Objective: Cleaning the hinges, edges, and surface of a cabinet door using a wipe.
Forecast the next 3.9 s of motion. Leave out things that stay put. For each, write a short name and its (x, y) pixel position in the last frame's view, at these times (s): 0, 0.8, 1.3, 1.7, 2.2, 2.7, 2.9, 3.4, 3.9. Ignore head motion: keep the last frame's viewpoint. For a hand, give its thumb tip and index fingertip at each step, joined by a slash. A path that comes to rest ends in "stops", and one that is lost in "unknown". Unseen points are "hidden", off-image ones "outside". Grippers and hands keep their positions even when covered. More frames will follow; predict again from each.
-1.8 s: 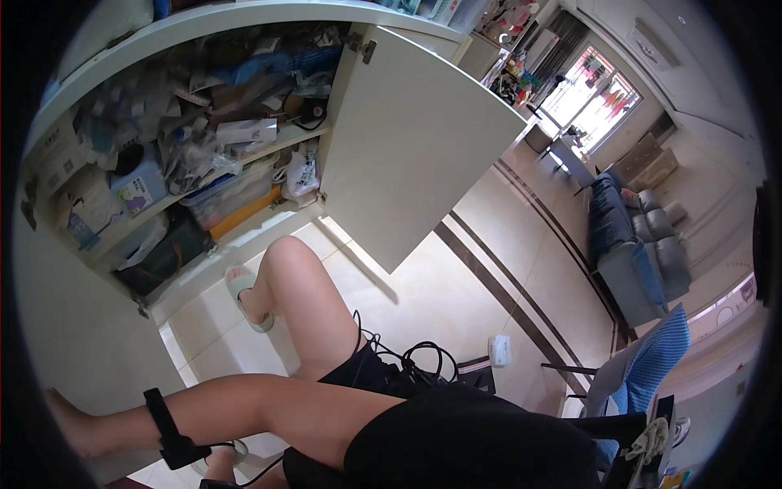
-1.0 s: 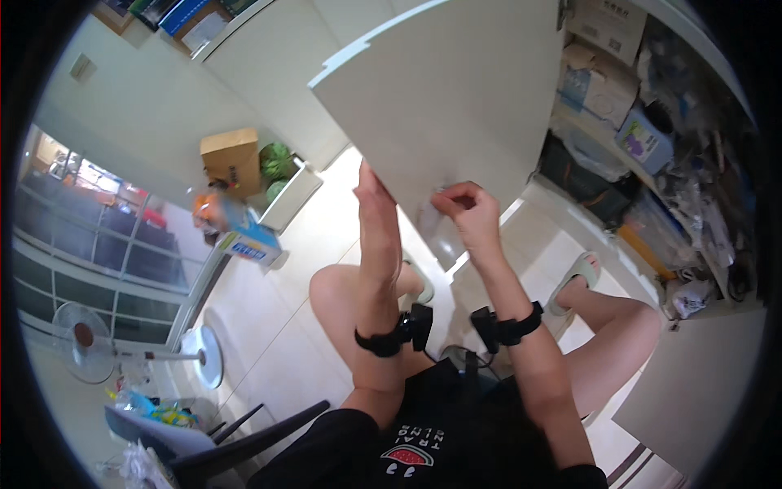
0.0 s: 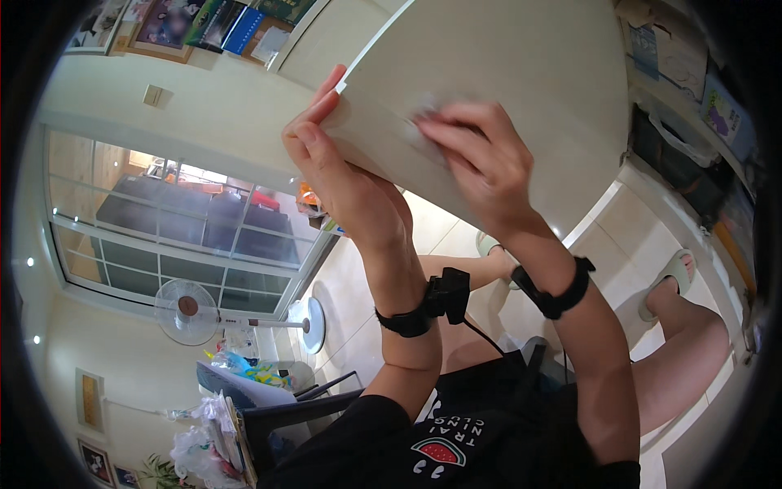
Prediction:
white wipe: (424, 123) (514, 186) (500, 184) (507, 193) (471, 175) (420, 143) (518, 220) (580, 236) (564, 255)
cream cabinet door: (495, 92) (486, 126) (480, 133) (483, 130) (474, 140) (472, 139) (479, 144) (493, 160) (504, 158)
left hand: (298, 129)/(333, 98) (309, 121)/(324, 86) (283, 142)/(310, 87) (281, 144)/(311, 88) (270, 154)/(298, 95) (272, 149)/(307, 85) (286, 140)/(315, 85) (293, 136)/(302, 84) (479, 229)/(492, 213)
right hand: (441, 140)/(432, 126) (507, 182)/(515, 180) (496, 185)/(506, 187) (503, 193)/(509, 196) (475, 181)/(479, 175) (445, 156)/(443, 153) (523, 220)/(521, 211) (595, 233)/(585, 210) (578, 249)/(568, 228)

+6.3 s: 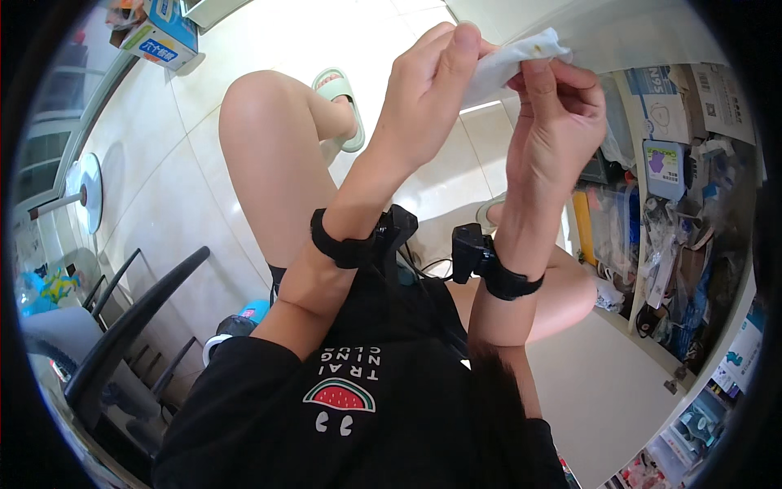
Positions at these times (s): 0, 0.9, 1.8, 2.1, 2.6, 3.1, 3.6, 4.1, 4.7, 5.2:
white wipe: (511, 64) (488, 83) (427, 108) (489, 60) (510, 21) (508, 20) (448, 79) (443, 107) (504, 137) (518, 158)
cream cabinet door: (586, 31) (567, 33) (564, 51) (557, 22) outside outside outside (523, 1) (551, 10) (551, 10)
left hand: (467, 30)/(491, 64) (440, 32)/(463, 48) (415, 21)/(449, 40) (398, 14)/(437, 35) (410, 9)/(443, 30) (409, 3)/(439, 29) (418, 8)/(442, 30) (415, 20)/(440, 33) (455, 66)/(456, 41) (535, 135)/(522, 115)
right hand: (518, 62)/(532, 68) (495, 83)/(518, 82) (437, 104)/(450, 104) (503, 49)/(512, 54) (537, 17)/(539, 27) (540, 8)/(547, 11) (472, 64)/(475, 67) (461, 101)/(461, 102) (528, 140)/(518, 117) (539, 151)/(522, 124)

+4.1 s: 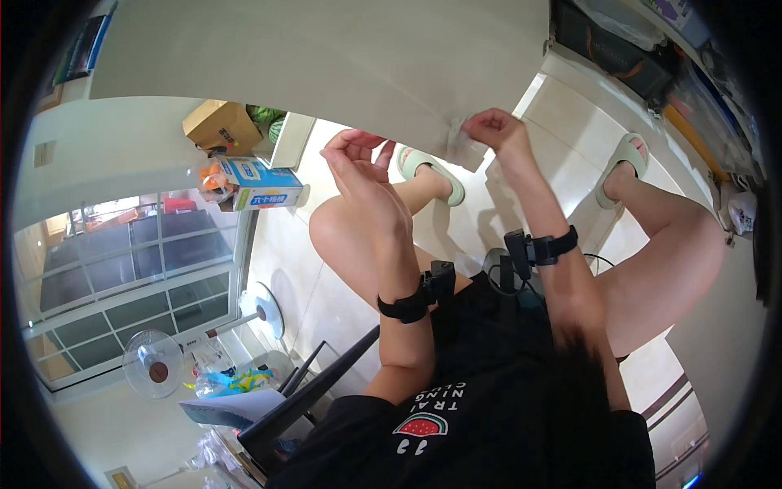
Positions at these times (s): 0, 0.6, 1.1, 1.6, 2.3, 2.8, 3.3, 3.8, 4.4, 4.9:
white wipe: (459, 141) (514, 128) (508, 151) (479, 143) (426, 118) (415, 92) (394, 59) (409, 77) (349, 92) (398, 35)
cream cabinet door: (360, 55) (366, 44) (366, 44) (366, 44) (410, 26) (374, 3) (393, 9) (406, 28) (396, 12) (344, 5)
left hand: (323, 150)/(361, 125) (317, 190)/(321, 165) (482, 128)/(471, 116) (431, 139)/(427, 138) (341, 152)/(357, 119) (347, 151)/(370, 117) (344, 150)/(376, 120) (339, 153)/(371, 120) (338, 153)/(366, 126) (266, 148)/(282, 103)
right hand: (467, 124)/(472, 124) (534, 114)/(514, 100) (534, 122)/(498, 113) (515, 141)/(509, 125) (418, 137)/(431, 99) (405, 110)/(416, 77) (383, 97)/(397, 44) (416, 99)/(406, 85) (365, 99)/(355, 97) (410, 40)/(406, 18)

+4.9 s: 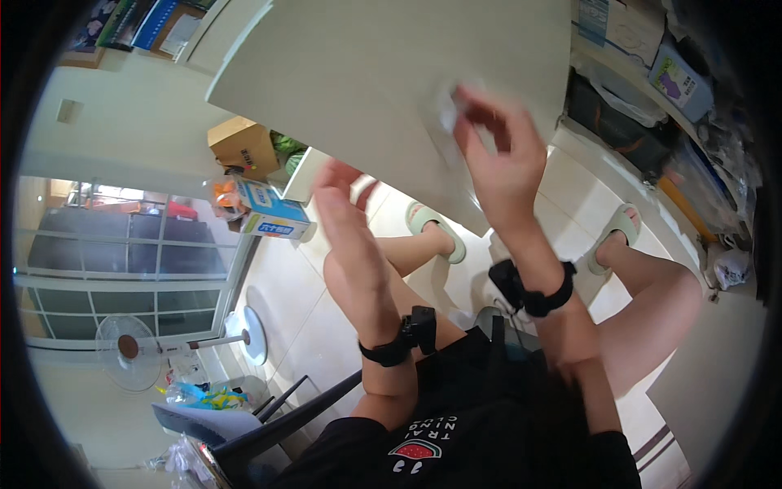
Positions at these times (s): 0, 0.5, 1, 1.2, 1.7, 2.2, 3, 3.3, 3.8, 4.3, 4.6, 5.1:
white wipe: (450, 114) (436, 140) (404, 132) (450, 172) (440, 154) (445, 163) (353, 66) (448, 173) (457, 171) (463, 133) (424, 85) (410, 103)
cream cabinet door: (415, 79) (427, 70) (416, 70) (430, 69) (419, 74) (422, 73) (439, 48) (433, 69) (435, 69) (438, 72) (434, 75) (476, 18)
left hand: (326, 189)/(338, 149) (163, 112)/(231, 14) (148, 113)/outside (144, 120)/(229, 14) (157, 151)/(234, 25) (157, 155)/(235, 19) (160, 168)/(254, 17) (165, 166)/(263, 11) (164, 155)/(240, 25) (154, 166)/(227, 30) (150, 179)/(219, 28) (174, 190)/(239, 53)
right hand: (457, 119)/(460, 101) (441, 159)/(428, 138) (417, 150)/(409, 138) (449, 176)/(446, 169) (444, 168)/(438, 159) (445, 170)/(441, 162) (382, 123)/(354, 103) (442, 190)/(424, 183) (455, 189)/(442, 171) (457, 148)/(445, 129) (439, 122)/(429, 99) (420, 132)/(410, 108)

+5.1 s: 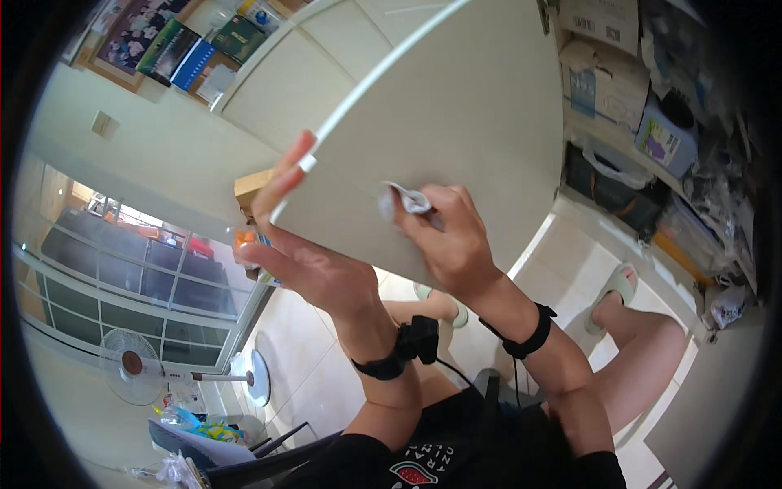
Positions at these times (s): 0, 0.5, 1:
white wipe: (404, 200) outside (477, 3)
cream cabinet door: (446, 147) (428, 139) (434, 138)
right hand: (412, 223)/(404, 205) (519, 23)/(507, 0) (485, 43)/(470, 23)

